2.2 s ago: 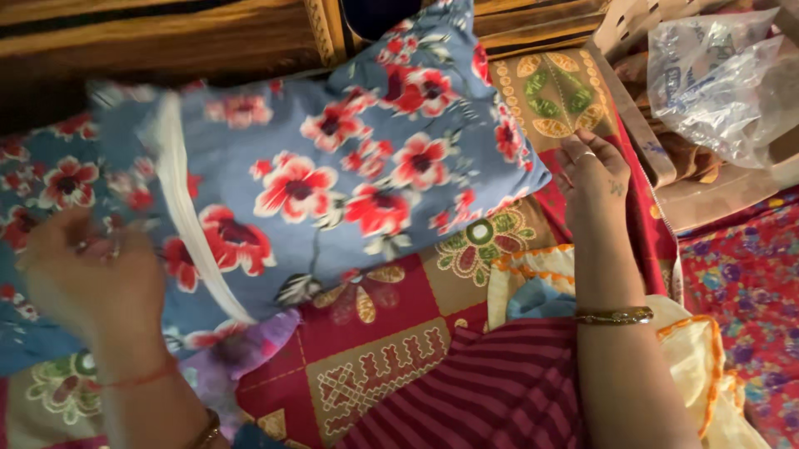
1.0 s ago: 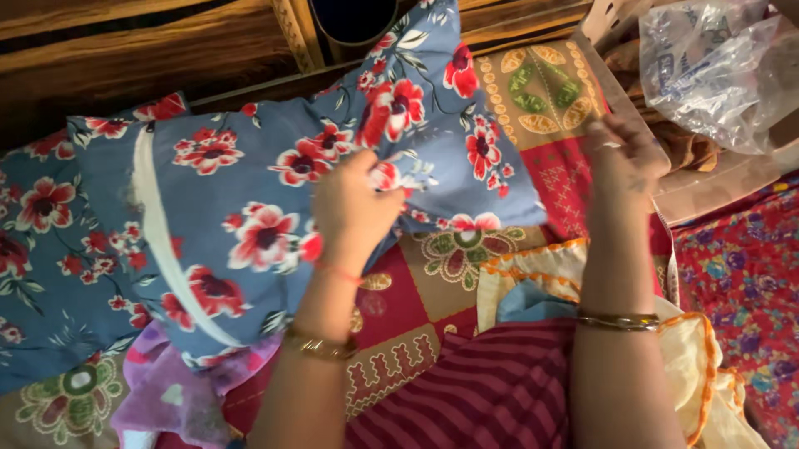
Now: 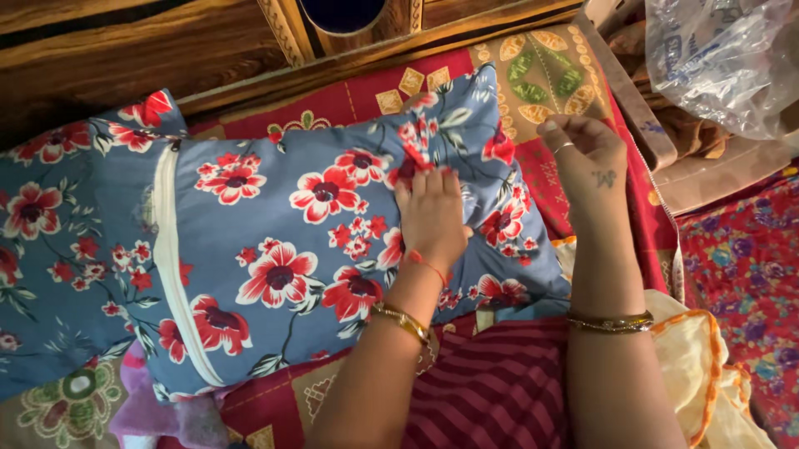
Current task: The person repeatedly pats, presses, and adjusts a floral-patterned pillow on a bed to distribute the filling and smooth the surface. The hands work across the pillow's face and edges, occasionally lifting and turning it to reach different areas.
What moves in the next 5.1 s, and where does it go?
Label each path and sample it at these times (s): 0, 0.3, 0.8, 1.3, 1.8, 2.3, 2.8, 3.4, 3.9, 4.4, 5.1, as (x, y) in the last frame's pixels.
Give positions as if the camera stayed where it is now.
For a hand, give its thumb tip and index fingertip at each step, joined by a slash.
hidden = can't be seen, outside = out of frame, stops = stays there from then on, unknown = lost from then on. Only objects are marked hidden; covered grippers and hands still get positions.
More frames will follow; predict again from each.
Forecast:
blue floral pillow with white zipper: (331, 237) (326, 242) (320, 235) (304, 243) (308, 247) (316, 245) (316, 248) (312, 249) (292, 258) (307, 252) (313, 251)
left hand: (466, 229)/(449, 175) (459, 241)/(449, 222) (413, 176)/(407, 150) (394, 277)/(337, 188) (392, 275)/(342, 195) (397, 270)/(342, 194) (396, 273)/(342, 198) (384, 270)/(336, 201) (411, 194)/(361, 177) (409, 200)/(389, 201) (386, 214)/(385, 225)
right hand: (550, 126)/(551, 123) (563, 122)/(561, 118) (597, 121)/(594, 120) (442, 205)/(487, 127) (447, 209)/(459, 183) (539, 120)/(536, 130) (457, 177)/(485, 151) (463, 176)/(462, 176) (440, 240)/(423, 198) (447, 163)/(441, 168) (448, 183)/(441, 178)

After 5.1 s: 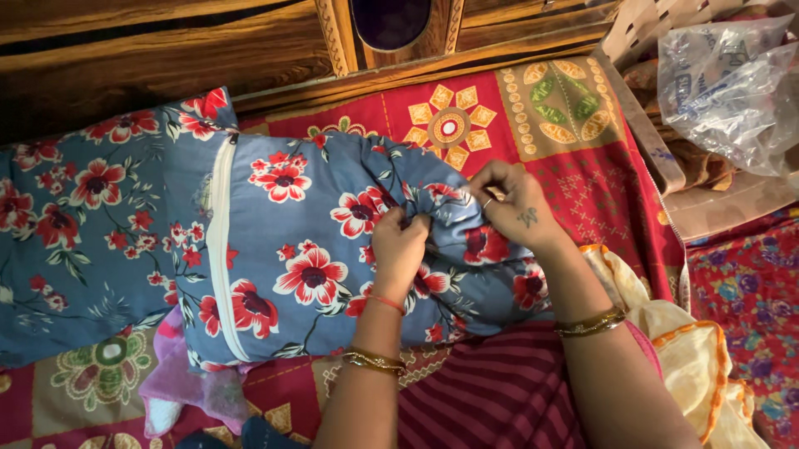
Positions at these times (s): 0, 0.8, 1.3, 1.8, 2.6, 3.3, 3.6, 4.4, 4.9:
blue floral pillow with white zipper: (356, 244) (357, 246) (362, 242) (358, 236) (389, 231) (430, 239) (440, 235) stops
left hand: (421, 218)/(418, 228) (437, 222)/(436, 227) (419, 213)/(428, 220) (352, 208)/(340, 209) (241, 237)/(211, 254) (513, 288)/(494, 236) (376, 229)/(337, 199) (503, 293)/(472, 230) (341, 236)/(300, 213)
right hand: (484, 193)/(479, 187) (489, 207)/(480, 198) (536, 147)/(538, 152) (475, 196)/(479, 181) (549, 157)/(579, 139) (521, 154)/(519, 148) (524, 151)/(521, 145) stops

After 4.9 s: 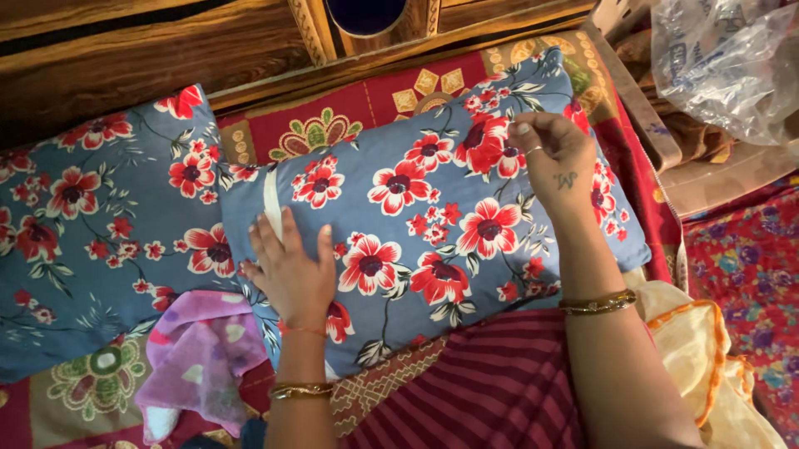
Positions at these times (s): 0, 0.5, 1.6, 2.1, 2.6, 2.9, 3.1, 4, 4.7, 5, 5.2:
left hand: (331, 229)/(288, 208) (327, 232)/(284, 209) (325, 233)/(285, 211) (324, 233)/(284, 211) (322, 234)/(283, 212) (322, 235)/(282, 213) (321, 234)/(282, 212) (323, 234)/(283, 213) (321, 234)/(281, 212) (334, 234)/(299, 212) (455, 255)/(432, 220)
right hand: (517, 129)/(514, 124) (467, 189)/(462, 188) (446, 192)/(428, 186) (483, 163)/(468, 161) (534, 144)/(538, 137) (464, 200)/(454, 195) (517, 141)/(522, 132) (455, 173)/(436, 175) (522, 131)/(516, 132) (534, 128)/(531, 128) (538, 127)/(535, 127)

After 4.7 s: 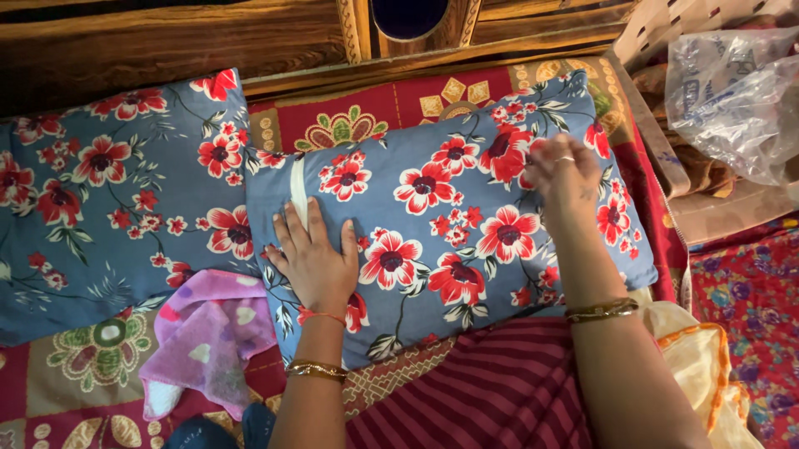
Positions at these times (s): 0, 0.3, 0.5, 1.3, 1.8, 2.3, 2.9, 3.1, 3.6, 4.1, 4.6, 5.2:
blue floral pillow with white zipper: (444, 222) (448, 222) (451, 223) (455, 223) (460, 216) (453, 220) (460, 218) (458, 216) (456, 219) (458, 218) (471, 213) (463, 216)
left hand: (348, 224)/(310, 200) (361, 225)/(328, 201) (480, 255)/(460, 219) (369, 171)/(329, 157) (519, 198)/(495, 152) (388, 156)/(377, 129) (392, 149)/(391, 145) (393, 151)/(391, 144) (397, 151)/(392, 148) (398, 150)/(395, 149) (488, 230)/(487, 210) (383, 212)/(352, 182)
right hand: (554, 139)/(546, 140) (567, 136)/(562, 137) (571, 136)/(567, 136) (581, 132)/(570, 134) (581, 134)/(571, 135) (568, 135)/(559, 137) (547, 140)/(539, 141) (535, 143)/(526, 145) (526, 144)/(518, 147) stops

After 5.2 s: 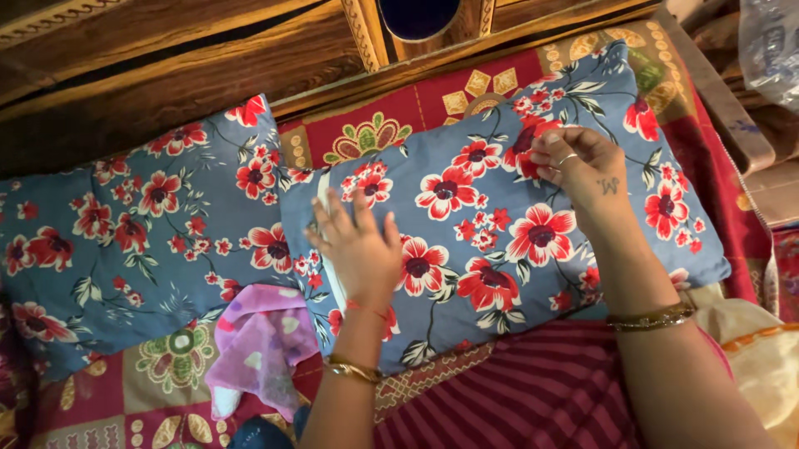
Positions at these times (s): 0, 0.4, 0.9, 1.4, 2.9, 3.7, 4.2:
left hand: (400, 217)/(368, 188) (504, 311)/(529, 263) (501, 287)/(452, 216) (517, 243)/(518, 233) (412, 250)/(407, 238) (486, 261)/(464, 164) (485, 230)/(471, 200)
right hand: (551, 136)/(545, 139) (558, 132)/(553, 133) (616, 108)/(608, 111) (604, 113)/(595, 115) (603, 110)/(599, 112) (610, 112)/(607, 113) (641, 98)/(635, 101)

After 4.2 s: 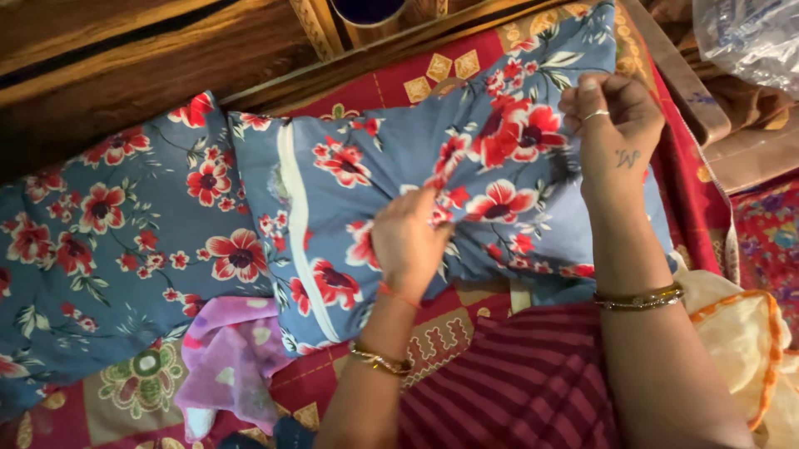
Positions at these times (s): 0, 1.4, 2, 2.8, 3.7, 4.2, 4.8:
blue floral pillow with white zipper: (443, 193) (422, 218) (429, 196) (411, 222) stops
left hand: (452, 220)/(435, 191) (533, 194)/(514, 178) (517, 150)/(470, 99) (586, 162)/(548, 209) (471, 121)/(476, 155) (610, 224)/(579, 174) (540, 175)/(522, 179)
right hand: (591, 79)/(586, 82) (721, 59)/(706, 72) (627, 84)/(561, 68) (577, 139)/(553, 147) (558, 150)/(535, 147) (560, 157)/(539, 149) (558, 155)/(538, 139)

